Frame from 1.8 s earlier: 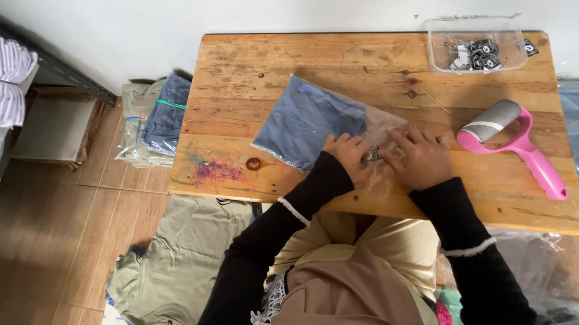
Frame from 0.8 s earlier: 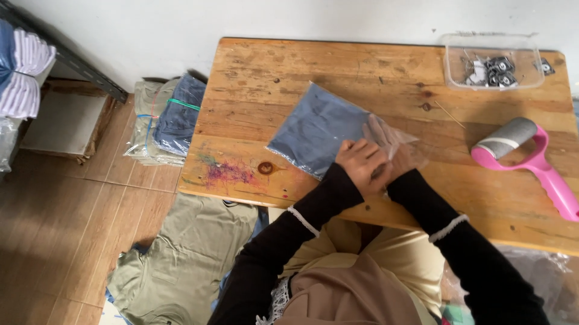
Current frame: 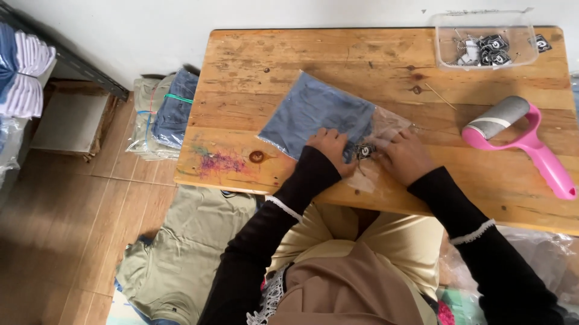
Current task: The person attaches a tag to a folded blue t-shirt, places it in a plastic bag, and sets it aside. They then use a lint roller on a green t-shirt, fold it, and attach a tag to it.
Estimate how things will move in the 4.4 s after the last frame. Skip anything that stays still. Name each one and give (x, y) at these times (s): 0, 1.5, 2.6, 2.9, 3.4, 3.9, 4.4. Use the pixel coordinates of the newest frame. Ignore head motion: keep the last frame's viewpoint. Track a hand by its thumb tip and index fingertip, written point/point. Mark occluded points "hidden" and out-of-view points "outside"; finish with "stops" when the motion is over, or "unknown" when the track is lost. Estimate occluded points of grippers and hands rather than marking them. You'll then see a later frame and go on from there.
folded blue t-shirt in clear plastic bag: (324, 122) (336, 123) (335, 149) (334, 146) (325, 154) (334, 134) (339, 139)
left hand: (357, 164)/(342, 150) (340, 201)/(351, 149) (314, 217)/(310, 199) (303, 203)/(313, 184) (292, 186)/(296, 175) (302, 180)/(309, 167) (297, 181)/(298, 178)
right hand: (373, 158)/(371, 144) (387, 193)/(390, 174) (396, 225)/(391, 189) (396, 218)/(376, 185) (379, 213)/(363, 173) (381, 192)/(366, 174) (396, 183)/(393, 178)

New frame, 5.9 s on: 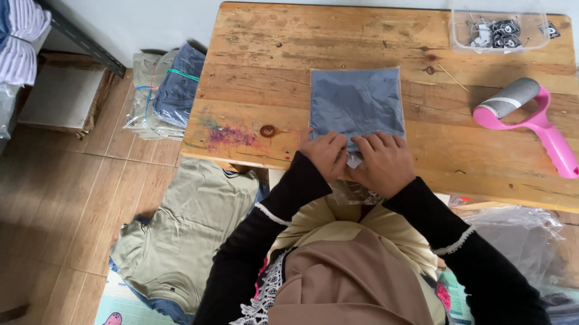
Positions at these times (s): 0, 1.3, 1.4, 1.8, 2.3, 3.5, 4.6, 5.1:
folded blue t-shirt in clear plastic bag: (356, 112) (357, 115) (358, 115) (358, 106) (355, 102) (367, 106) outside outside
left hand: (345, 151)/(342, 149) (317, 180)/(322, 172) (317, 175)/(321, 165) (321, 126)/(317, 135) (315, 123)/(312, 115) (325, 143)/(332, 130) outside outside
right hand: (347, 165)/(354, 139) (410, 194)/(401, 185) (413, 188)/(405, 178) (416, 123)/(413, 124) (405, 124)/(407, 113) (376, 160)/(378, 131) outside outside

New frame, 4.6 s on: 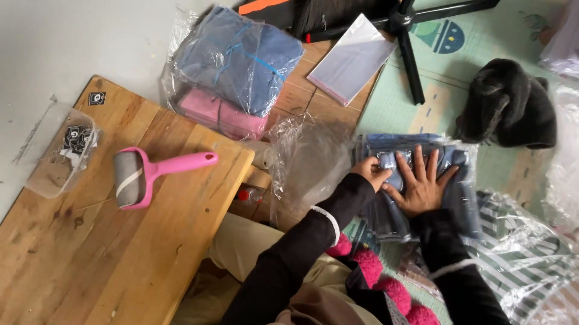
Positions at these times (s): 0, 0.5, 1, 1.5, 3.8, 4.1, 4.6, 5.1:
folded blue t-shirt in clear plastic bag: (423, 181) (461, 188) (411, 180) hidden hidden hidden hidden hidden
olive green t-shirt: outside outside outside outside outside (61, 323) outside outside
left hand: (390, 171)/(382, 167) (445, 239)/(455, 202) (382, 226)/(372, 186) outside outside outside outside outside
right hand: (386, 184)/(403, 151) (451, 186)/(476, 163) (377, 174)/(403, 141) (273, 310)/(248, 302) unknown

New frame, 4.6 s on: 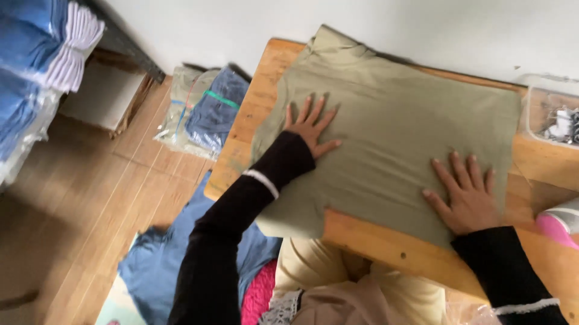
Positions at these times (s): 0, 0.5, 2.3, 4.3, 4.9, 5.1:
pink lint roller: (561, 224) (561, 224) outside (568, 227) stops
olive green t-shirt: (385, 140) (388, 160) (397, 152) (398, 157) (392, 162) (402, 148)
left hand: (341, 144)/(336, 109) (270, 187)/(250, 162) (294, 184)/(289, 159) (254, 218)/(236, 214) (261, 225)/(257, 206) (264, 138)/(276, 144)
right hand: (424, 195)/(434, 161) (578, 318)/outside outside (482, 281)/(495, 248) (498, 261)/(496, 258) (498, 205)/(499, 203)

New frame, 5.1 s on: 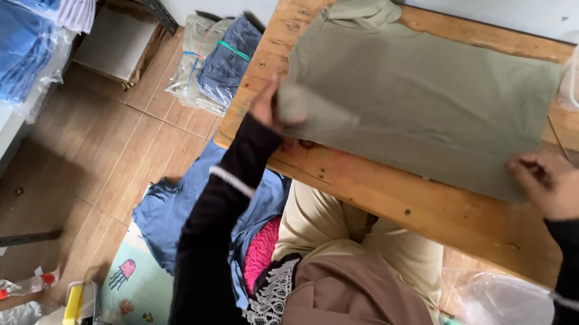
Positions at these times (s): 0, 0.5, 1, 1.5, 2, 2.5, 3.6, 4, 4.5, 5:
pink lint roller: outside outside outside outside outside outside outside outside (565, 176) (552, 166)
olive green t-shirt: (421, 99) (421, 97) (417, 119) (414, 124) (416, 119) (421, 112) (404, 128) (409, 142) (416, 141) (405, 139)
left hand: (276, 78)/(288, 86) (310, 129)/(311, 99) (277, 154)/(276, 134) (345, 82)/(341, 68) (329, 101)/(328, 89) (326, 155)/(337, 121) (333, 20)/(333, 22) (320, 111)/(327, 91) (314, 115)/(311, 80) (282, 113)/(282, 85)
right hand: (514, 165)/(515, 163) (451, 190)/(459, 154) (476, 231)/(482, 196) (477, 148)/(478, 136) (480, 181)/(483, 176) (457, 195)/(468, 158) (528, 102)/(534, 90) (460, 165)/(471, 134) unknown

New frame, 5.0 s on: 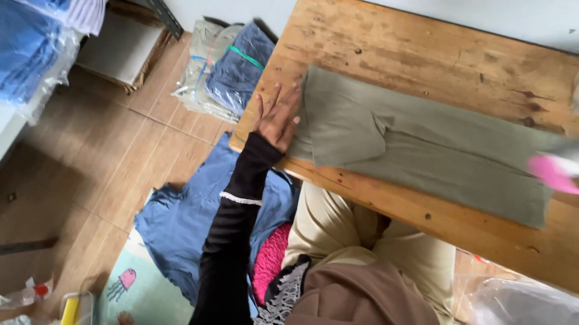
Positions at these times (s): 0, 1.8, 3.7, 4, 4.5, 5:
pink lint roller: (556, 170) outside outside outside outside hidden
olive green t-shirt: (421, 144) (418, 134) (407, 141) (403, 148) (409, 180) (393, 132)
left hand: (298, 119)/(300, 91) (300, 156)/(312, 141) (337, 115)/(338, 79) (392, 242)/(433, 218) (446, 269)/(475, 259) (395, 163)/(401, 152)
right hand: (521, 198)/(528, 174) (494, 200)/(503, 180) (450, 199)/(467, 165) (447, 260)/(470, 210) (504, 273)/(505, 255) (483, 105)/(483, 84)

